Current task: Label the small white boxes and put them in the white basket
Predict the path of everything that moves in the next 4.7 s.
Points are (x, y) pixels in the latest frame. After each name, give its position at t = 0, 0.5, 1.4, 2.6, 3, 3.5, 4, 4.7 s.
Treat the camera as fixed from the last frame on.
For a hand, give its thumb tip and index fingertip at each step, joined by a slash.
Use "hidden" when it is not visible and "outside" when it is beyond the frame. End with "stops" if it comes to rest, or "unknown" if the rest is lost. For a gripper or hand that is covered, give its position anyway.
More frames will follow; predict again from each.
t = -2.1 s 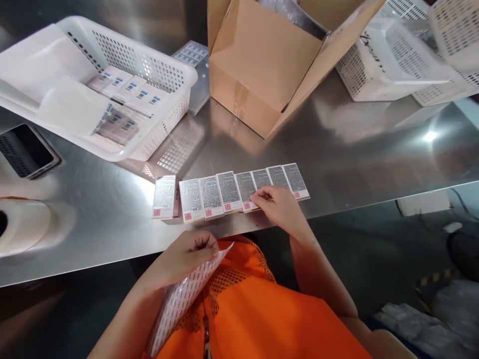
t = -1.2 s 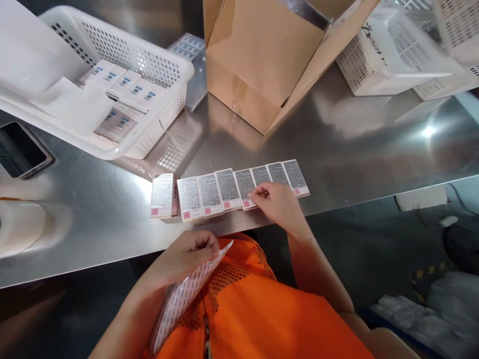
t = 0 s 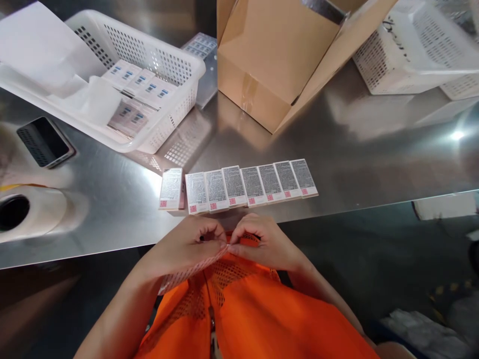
sheet of sticker labels: (189, 273) (190, 283) (195, 284) (198, 285) (200, 283) stops
left hand: (225, 243)/(223, 249) (229, 249)/(224, 253) (233, 248)/(227, 252) (236, 240)/(230, 246) (236, 239)/(229, 244) (236, 237)/(229, 245) (237, 237)/(231, 247) (240, 240)/(232, 249)
right hand: (228, 248)/(232, 248) (233, 249)/(234, 248) (244, 257)/(239, 258) (244, 246)/(242, 248) (247, 245)/(245, 247) (282, 195)/(279, 197) (278, 187)/(277, 196) (277, 189)/(276, 197)

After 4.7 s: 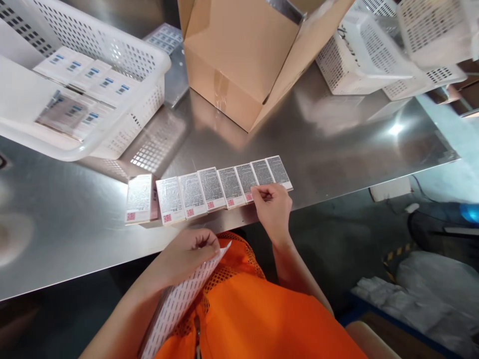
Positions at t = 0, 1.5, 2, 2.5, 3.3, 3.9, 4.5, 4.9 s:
left hand: (219, 245)/(211, 255) (210, 249)/(207, 258) (210, 250)/(206, 261) (212, 255)/(202, 261) (213, 254)/(208, 261) (220, 250)/(210, 262) stops
right hand: (254, 188)/(254, 196) (216, 255)/(216, 255) (216, 256)/(218, 256) (217, 258)/(219, 252) (224, 253)/(226, 254) (277, 180)/(277, 188) (270, 181)/(273, 191) (274, 181)/(289, 177)

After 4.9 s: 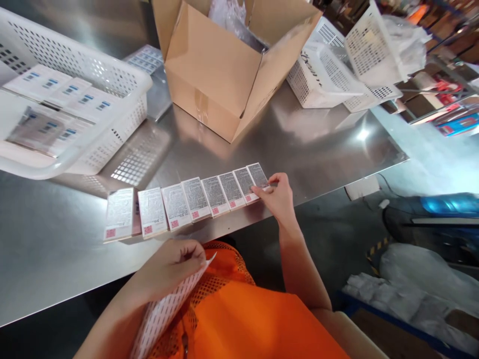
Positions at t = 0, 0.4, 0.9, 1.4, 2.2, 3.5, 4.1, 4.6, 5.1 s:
sheet of sticker labels: (166, 307) (156, 313) (159, 313) (158, 313) (167, 307) (169, 307) (163, 314) (156, 294) (70, 60)
left hand: (205, 257)/(196, 270) (199, 260)/(193, 270) (196, 264)/(191, 277) (200, 266)/(188, 274) (204, 264)/(192, 274) (205, 266)/(197, 273) (196, 272)/(190, 280) (122, 318)/(131, 312) (38, 259)/(60, 232)
right hand: (255, 187)/(268, 183) (209, 264)/(208, 262) (207, 265)/(209, 267) (204, 270)/(200, 266) (270, 189)/(268, 193) (264, 183)/(266, 189) (261, 182)/(272, 177) (152, 303)/(155, 303) (94, 50)/(112, 73)

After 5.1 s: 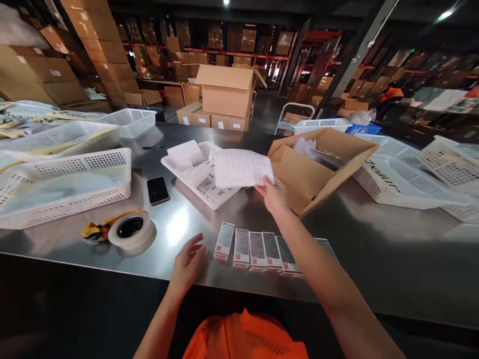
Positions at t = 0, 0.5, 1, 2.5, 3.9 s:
sheet of sticker labels: (242, 168) (228, 180) stops
small white box: (224, 240) (229, 239) (219, 242) (216, 243) (213, 247)
small white box: (242, 247) (242, 247) (242, 245) (230, 246) (224, 249)
small white box: (257, 249) (257, 249) (256, 247) (246, 249) (239, 246)
small white box: (272, 250) (272, 250) hidden (266, 251) (252, 250)
small white box: (287, 254) (287, 254) (287, 254) (287, 254) (268, 255)
small white box: (317, 255) (317, 255) (317, 255) (317, 255) (305, 256)
left hand: (204, 244)/(202, 236) (236, 261)/(223, 229) (223, 265)/(214, 219) (249, 267)/(251, 236) (270, 272)/(266, 235)
right hand: (260, 170)/(258, 174) (247, 183)/(249, 178) (246, 271)/(238, 229) (265, 275)/(252, 229) (296, 284)/(282, 239)

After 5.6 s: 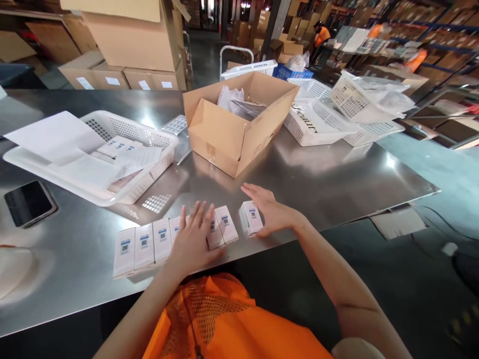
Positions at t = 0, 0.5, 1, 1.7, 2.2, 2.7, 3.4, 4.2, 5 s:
sheet of sticker labels: (138, 162) (138, 162) (138, 162) (138, 162) (138, 162) (138, 162) (125, 163) (39, 200) outside
small white box: (124, 251) (128, 249) (153, 233) (151, 232) (161, 230) (154, 226) stops
small white box: (144, 245) (144, 246) (167, 230) (166, 225) (172, 227) (166, 221) stops
small white box: (162, 239) (161, 239) (181, 226) (180, 222) (185, 224) (180, 224) stops
small white box: (177, 232) (180, 235) (198, 225) (195, 220) (198, 220) (191, 224) hidden hidden hidden
small white box: (195, 229) (194, 231) (210, 222) (209, 217) (211, 218) (241, 206) stops
small white box: (214, 229) (209, 229) (225, 220) (223, 214) (223, 217) (254, 202) stops
small white box: (227, 224) (223, 224) (235, 216) (234, 211) (234, 214) (263, 198) stops
small white box: (251, 217) (236, 222) (249, 207) (249, 208) (251, 212) (248, 204) stops
large white paper sheet: (54, 138) (54, 138) (54, 138) (54, 138) (54, 138) (54, 138) (42, 133) outside outside
curled white backing paper: (86, 172) (86, 172) (86, 172) (86, 172) (86, 172) (72, 165) (44, 150) hidden hidden
left hand: (220, 245)/(211, 207) (155, 269)/(119, 242) (178, 250)/(147, 223) (202, 237)/(191, 214) (142, 241)/(143, 229) (109, 171)/(101, 168) (32, 119)/(35, 123) outside outside
right hand: (255, 237)/(240, 191) (234, 250)/(219, 206) (226, 245)/(219, 206) (211, 240)/(211, 204) (254, 211)/(256, 195) (228, 200)/(237, 178) (142, 176)/(131, 161) outside outside

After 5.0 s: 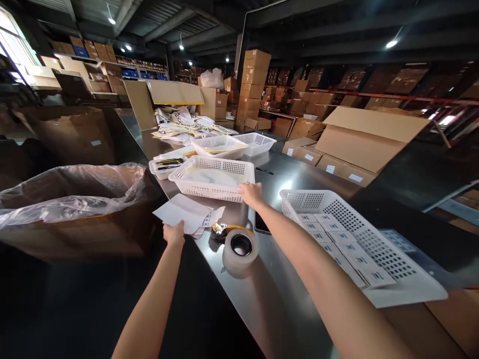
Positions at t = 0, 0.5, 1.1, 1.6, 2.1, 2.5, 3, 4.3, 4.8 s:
sheet of sticker labels: (204, 219) (221, 219) (227, 219) stops
white basket with small boxes: (348, 244) (348, 244) (348, 244) (348, 244) (348, 244) (348, 244) (348, 244) (355, 257) (369, 280)
large white paper sheet: (182, 213) (203, 207) (238, 238) stops
empty white basket: (213, 177) (212, 180) (256, 203) stops
left hand: (182, 217)/(179, 216) (203, 204)/(200, 204) outside/(326, 325) outside outside outside outside (356, 307)/(347, 296) outside
right hand: (236, 194)/(238, 189) (235, 203)/(236, 197) outside outside outside outside unknown

